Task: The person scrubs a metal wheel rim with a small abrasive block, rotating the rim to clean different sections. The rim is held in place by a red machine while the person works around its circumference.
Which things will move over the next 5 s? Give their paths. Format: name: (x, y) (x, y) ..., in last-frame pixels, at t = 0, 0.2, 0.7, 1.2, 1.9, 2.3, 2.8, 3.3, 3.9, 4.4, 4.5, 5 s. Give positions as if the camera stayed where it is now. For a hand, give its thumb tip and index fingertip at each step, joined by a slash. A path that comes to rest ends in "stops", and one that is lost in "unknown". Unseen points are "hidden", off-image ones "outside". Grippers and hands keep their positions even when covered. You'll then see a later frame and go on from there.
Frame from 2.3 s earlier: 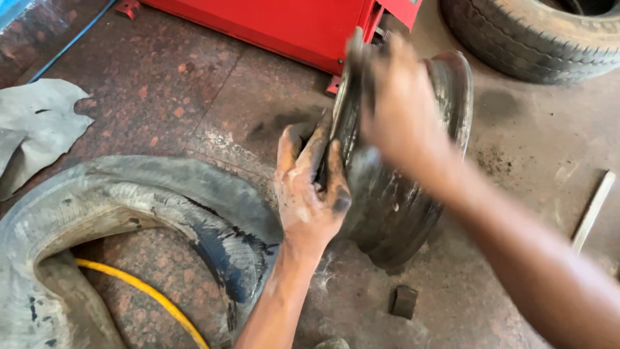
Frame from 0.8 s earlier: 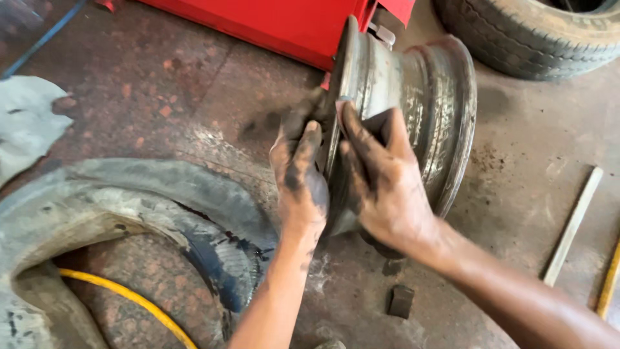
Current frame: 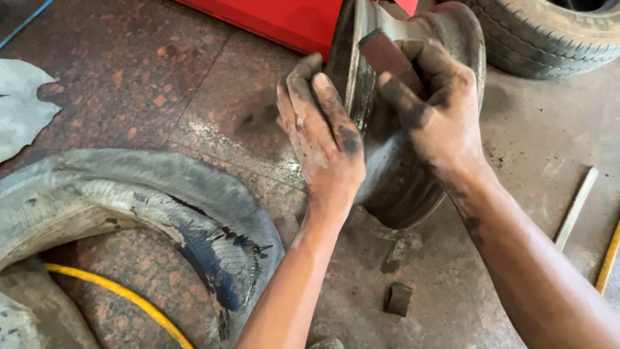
metal wheel rim: (405, 114) (406, 111) (412, 101) (406, 100) (404, 99) (402, 103) (398, 105) (410, 99) (388, 106) (384, 114) (386, 114) (388, 109)
reddish-brown abrasive pad: (389, 60) (398, 28) (374, 69) (387, 93) (340, 84) (340, 43) (340, 51) (357, 42) (353, 60) (353, 56) (353, 55) (352, 105)
left hand: (325, 84)/(321, 66) (355, 91)/(346, 66) (397, 95)/(380, 65) (393, 93)/(364, 66) (350, 127)/(328, 109) (349, 132)/(332, 116) (345, 136)/(329, 116) (352, 89)/(335, 65) (348, 39)/(327, 29) (349, 20)/(322, 8) (348, 28)/(315, 13) (346, 81)/(319, 71)
right hand: (383, 72)/(388, 45) (397, 54)/(385, 37) (401, 84)/(377, 60) (407, 115)/(410, 68) (371, 110)/(330, 73) (393, 88)/(335, 35) (387, 97)/(335, 38) (386, 102)/(355, 42) (362, 7)/outside (362, 27)/(370, 14) (363, 18)/(370, 9) (360, 15)/(366, 5)

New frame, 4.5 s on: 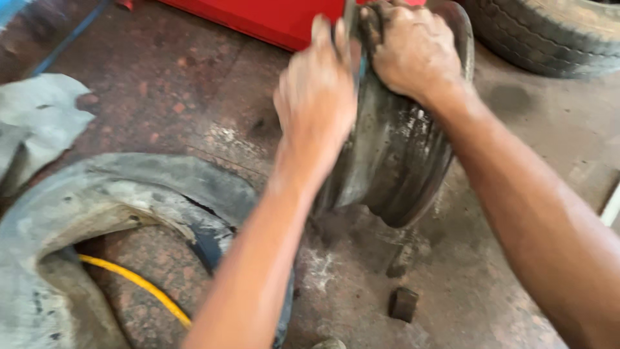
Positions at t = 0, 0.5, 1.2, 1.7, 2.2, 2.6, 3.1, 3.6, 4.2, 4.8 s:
metal wheel rim: (395, 116) (398, 111) (387, 112) (389, 110) (390, 111) (388, 110) (383, 113) (370, 118) (405, 120) (425, 108)
reddish-brown abrasive pad: (356, 58) (354, 108) (344, 139) (334, 144) (340, 104) (333, 111) hidden hidden (396, 69) (416, 57)
left hand: (350, 32)/(319, 18) (348, 84)/(323, 74) (364, 124)/(318, 113) (349, 138)/(319, 125) (345, 100)/(324, 76) (341, 95)/(313, 73) (346, 44)/(315, 37) (310, 0)/(292, 1) (383, 52)/(355, 24) (350, 112)/(314, 87)
right hand: (372, 20)/(381, 10) (368, 17)/(376, 7) (369, 16)/(369, 8) (366, 17)/(372, 5) (367, 16)/(374, 9) (370, 15)/(378, 15) (365, 26)/(370, 14) (364, 33)/(370, 16) (421, 22)/(387, 24) (407, 75)/(407, 59)

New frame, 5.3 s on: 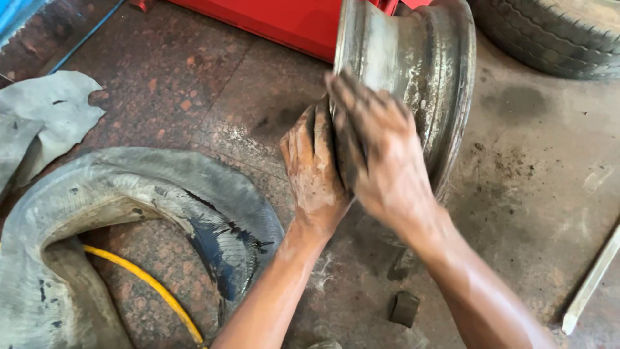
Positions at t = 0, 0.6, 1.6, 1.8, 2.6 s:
metal wheel rim: (403, 111) (404, 108) (402, 88) (400, 89) (385, 119)
left hand: (344, 137)/(323, 103) (354, 144)/(328, 102) (338, 151)/(317, 117) (340, 151)/(316, 116) (344, 141)/(315, 104)
right hand: (348, 111)/(339, 69) (339, 87)/(337, 51) outside (352, 2)/outside (332, 95)/(310, 67)

